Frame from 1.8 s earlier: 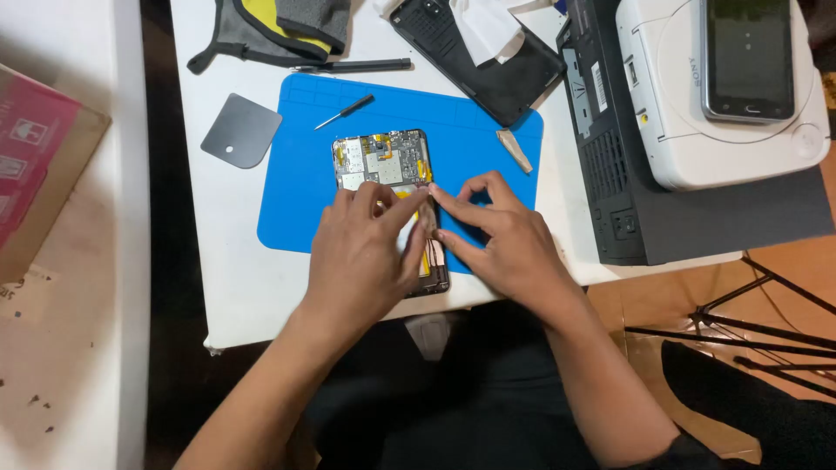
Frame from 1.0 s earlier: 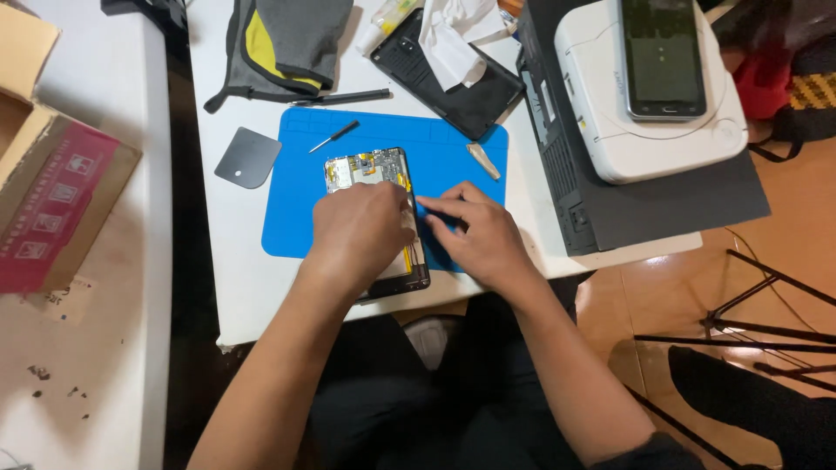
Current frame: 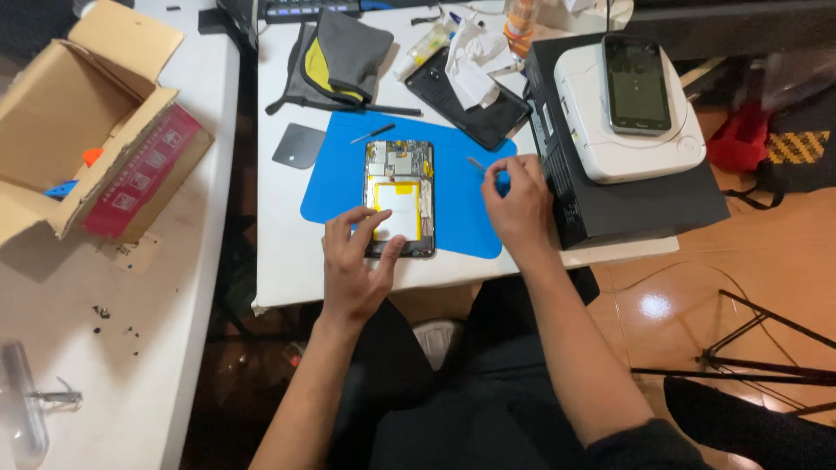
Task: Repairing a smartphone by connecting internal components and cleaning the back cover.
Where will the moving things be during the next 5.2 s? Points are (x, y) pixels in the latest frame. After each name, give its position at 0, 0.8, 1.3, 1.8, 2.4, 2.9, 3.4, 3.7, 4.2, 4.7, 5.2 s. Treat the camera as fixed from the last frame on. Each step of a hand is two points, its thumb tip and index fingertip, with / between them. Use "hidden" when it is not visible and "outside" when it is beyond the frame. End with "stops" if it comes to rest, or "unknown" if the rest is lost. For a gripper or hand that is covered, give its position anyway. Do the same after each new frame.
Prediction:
silver foil tape strip: (483, 167) (424, 210) (422, 212) (423, 214) (424, 211) (425, 206) stops
left hand: (402, 238)/(389, 215) (413, 202)/(423, 178) (415, 207)/(437, 181) (420, 208)/(430, 184) (420, 201)/(424, 184) (414, 223)/(419, 214) (397, 224)/(420, 230) (392, 221)/(422, 228) (392, 227)/(421, 225) (368, 219)/(390, 203) (362, 185)/(368, 176)
right hand: (493, 175)/(493, 176) (434, 219)/(429, 214) (430, 223)/(426, 218) (428, 224)/(428, 222) (430, 227)/(428, 211) (430, 228)/(422, 186) (425, 227)/(419, 211) (428, 228)/(419, 210) (442, 216)/(428, 204) (435, 217)/(429, 207) (432, 217)/(425, 208)

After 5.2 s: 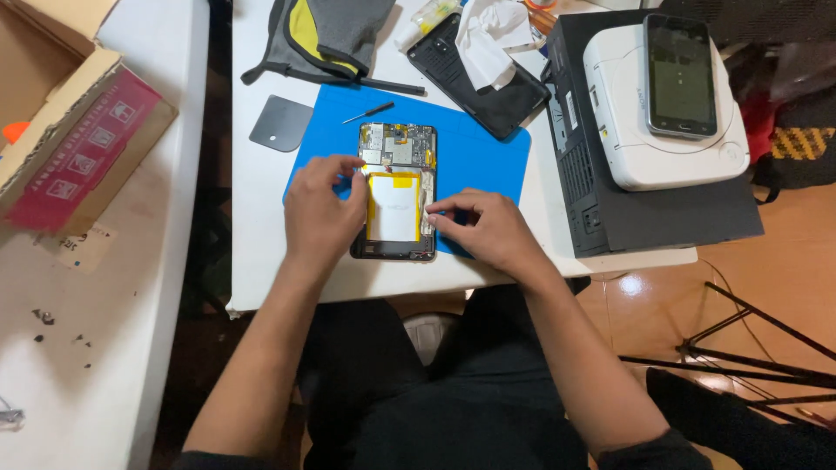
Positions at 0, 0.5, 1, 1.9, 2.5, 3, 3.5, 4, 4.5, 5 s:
left hand: (356, 177)/(363, 167) (370, 151)/(374, 142) (380, 158)/(376, 152) (382, 161)/(373, 155) (382, 157)/(374, 156) (347, 130)/(354, 129) (443, 229)/(382, 151) (428, 231)/(422, 180) (423, 231)/(418, 210) (427, 229)/(398, 195)
right hand: (435, 218)/(427, 207) (404, 157)/(403, 153) (389, 156)/(388, 148) (395, 158)/(394, 153) (391, 153)/(388, 148) (416, 127)/(410, 123) (433, 122)/(428, 113) (433, 190)/(425, 181) (435, 211)/(415, 194) (436, 208)/(418, 183)

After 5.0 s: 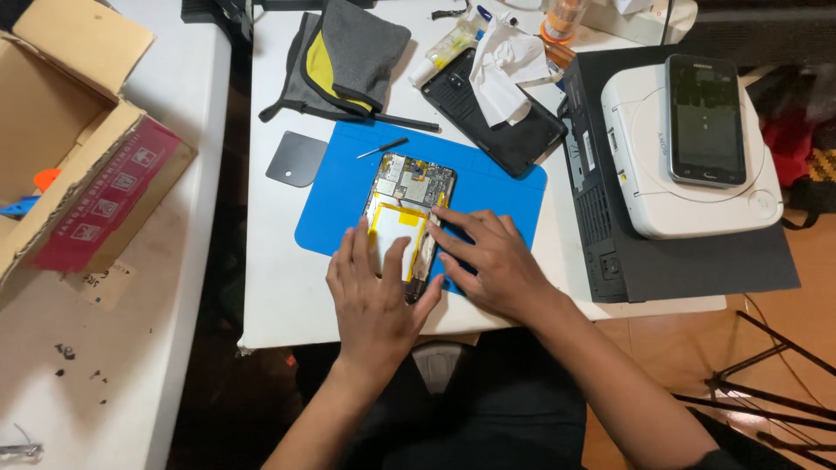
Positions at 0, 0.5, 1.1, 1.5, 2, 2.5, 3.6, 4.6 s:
opened phone with exposed battery and circuit board: (405, 226) (398, 225) (295, 172) stops
silver foil tape strip: (426, 248) (418, 245) (323, 185) stops
black phone back cover: (494, 112) (494, 112) (494, 112) (492, 109) (490, 157) (448, 190) (455, 201) (455, 201)
small black-handled screwdriver: (384, 148) (384, 148) (384, 148) (384, 148) (398, 142) (394, 128) hidden (385, 143)
small clear spray bottle: (443, 52) (443, 52) (443, 52) (443, 52) (443, 52) (443, 52) (420, 90) (439, 137)
crumpled white tissue: (506, 72) (506, 72) (506, 72) (506, 72) (509, 101) (511, 88) stops
left hand: (434, 274)/(404, 241) (411, 284)/(361, 180) (329, 216)/(244, 141) (358, 159)/(346, 136) (394, 145)/(390, 144) (413, 132)/(401, 127) (435, 137)/(413, 60) (407, 167)/(455, 104)
right hand: (443, 253)/(425, 228) (474, 220)/(458, 206) (474, 220)/(463, 213) (493, 194)/(488, 180) (475, 219)/(466, 203) (452, 189)/(445, 184) (426, 82)/(438, 64) (545, 74)/(529, 66)

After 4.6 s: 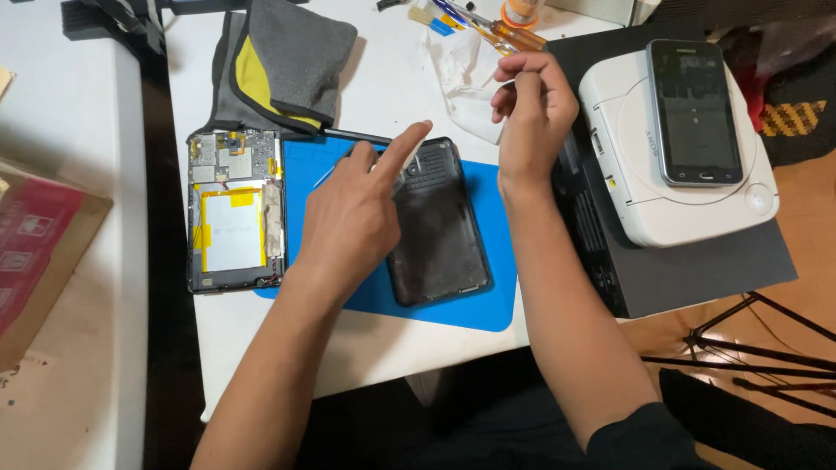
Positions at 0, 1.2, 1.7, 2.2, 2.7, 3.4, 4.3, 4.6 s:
small clear spray bottle: (406, 159) (427, 266) (375, 293) hidden hidden (406, 100) (366, 101) (366, 101)
left hand: (373, 195)/(421, 119) (388, 292)/(437, 243) (352, 312)/(391, 264) (318, 239)/(353, 176) (358, 266)/(398, 213) (417, 121)/(410, 60) (461, 38)/(480, 32) (454, 37)/(470, 31)
right hand: (519, 75)/(500, 67) (543, 255)/(523, 261) (545, 256)/(525, 262) (545, 257)/(524, 263) (544, 257)/(522, 263) (468, 309)/(479, 272) (473, 282)/(495, 274) (471, 282)/(497, 272)

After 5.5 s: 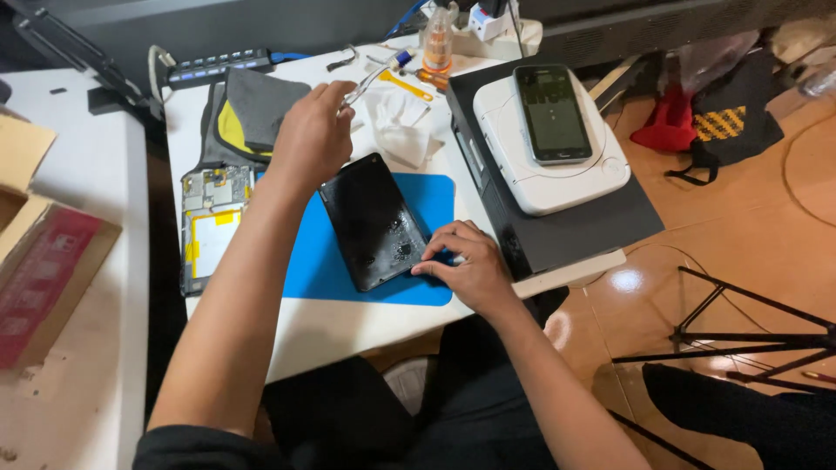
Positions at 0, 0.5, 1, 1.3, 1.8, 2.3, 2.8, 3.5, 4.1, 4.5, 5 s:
black phone back cover: (374, 221) (348, 248) (349, 251) (352, 258) (355, 256) (355, 255) (361, 265) (359, 284) (356, 278) stops
clear toothbrush with blue and white bristles: (371, 78) (288, 285) (342, 269) (340, 276) (382, 281) (386, 280) (359, 277) (374, 259) (385, 282) (388, 277) (384, 288)
left hand: (346, 112)/(352, 88) (303, 275)/(303, 257) (318, 293)/(337, 271) (321, 306)/(336, 277) (367, 327)/(377, 283) (366, 331)/(382, 278) (333, 298)/(356, 283) (362, 280)/(378, 260) (374, 304)/(385, 283) (377, 307)/(384, 281) (361, 317)/(379, 285)
right hand: (410, 269)/(424, 260) (415, 270)/(413, 267) (412, 276)/(413, 274) (413, 279)/(417, 251) (392, 323)/(416, 219) (396, 320)/(418, 216) (420, 320)/(413, 232) (411, 322)/(419, 221) (409, 319)/(418, 220) (408, 319)/(417, 221) (405, 322)/(409, 226)

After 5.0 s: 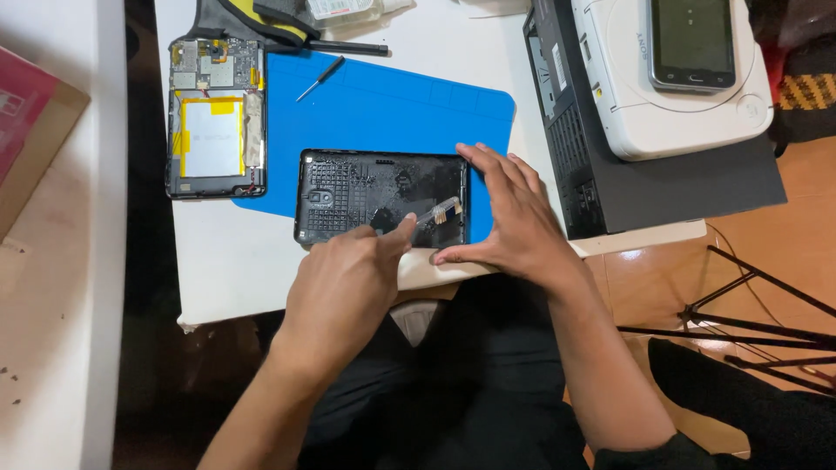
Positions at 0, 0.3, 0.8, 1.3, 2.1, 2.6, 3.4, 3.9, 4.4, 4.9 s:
clear toothbrush with blue and white bristles: (417, 222) (401, 239) (409, 170) (397, 220) (395, 234) (423, 196) (397, 181) (370, 173) (369, 230) (370, 228)
left hand: (386, 253)/(411, 218) (356, 266)/(397, 240) (369, 187)/(404, 166) (371, 233)/(394, 221) (356, 254)/(386, 250) (380, 217)/(418, 206) (359, 194)/(387, 181) (336, 187)/(361, 177) (329, 234)/(358, 226) (330, 231)/(363, 225)

